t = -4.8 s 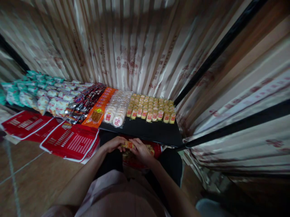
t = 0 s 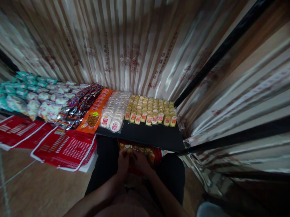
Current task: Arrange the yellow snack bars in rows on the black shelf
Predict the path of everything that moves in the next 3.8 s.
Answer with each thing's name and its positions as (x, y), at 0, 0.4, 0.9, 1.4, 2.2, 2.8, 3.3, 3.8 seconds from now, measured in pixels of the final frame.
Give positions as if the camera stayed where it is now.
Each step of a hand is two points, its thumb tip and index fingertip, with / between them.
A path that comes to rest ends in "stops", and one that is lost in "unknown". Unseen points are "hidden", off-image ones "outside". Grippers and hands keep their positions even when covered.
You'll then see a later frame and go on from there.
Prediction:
yellow snack bar with red label: hidden (138, 139) (144, 126) (144, 122) stops
left hand: (128, 155)/(127, 152) (135, 142)/(135, 139) (139, 137)/(142, 129) (140, 134)/(144, 126) (141, 133)/(145, 127) (137, 155)/(139, 154) unknown
right hand: (132, 155)/(129, 155) (140, 143)/(141, 139) (145, 129)/(147, 126) (146, 125)/(147, 122) (147, 128)/(144, 123) (139, 147)/(136, 145) (138, 160)/(135, 158) (138, 157)/(137, 157)

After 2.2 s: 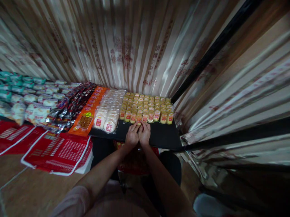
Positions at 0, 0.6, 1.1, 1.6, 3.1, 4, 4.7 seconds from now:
yellow snack bar with red label: hidden hidden hidden hidden (152, 127) (152, 121) (151, 122)
left hand: (136, 133)/(140, 127) (134, 156)/(136, 154) unknown
right hand: (143, 127)/(140, 122) (135, 148)/(131, 145) (135, 159)/(132, 157) (135, 157)/(134, 156) (156, 130)/(154, 129) (153, 124)/(154, 124) (153, 129)/(155, 126)

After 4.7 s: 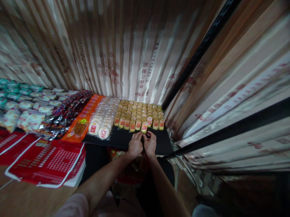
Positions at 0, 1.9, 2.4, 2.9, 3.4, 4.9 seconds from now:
yellow snack bar with red label: hidden hidden (127, 158) (128, 155) (120, 147) (117, 125)
left hand: (139, 142)/(143, 135) (125, 167)/(126, 165) (128, 167)/(127, 163) (123, 156)/(123, 155) (116, 152)/(115, 149) (118, 139)/(119, 130)
right hand: (145, 134)/(147, 132) (128, 162)/(125, 162) (131, 156)/(129, 156) (132, 149)/(132, 149) (129, 146)/(129, 143) (118, 126)/(118, 121)

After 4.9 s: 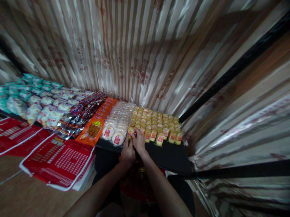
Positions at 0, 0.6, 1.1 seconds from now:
right hand: (133, 134)/(132, 129) (136, 138)/(133, 131) (135, 139)/(133, 131)

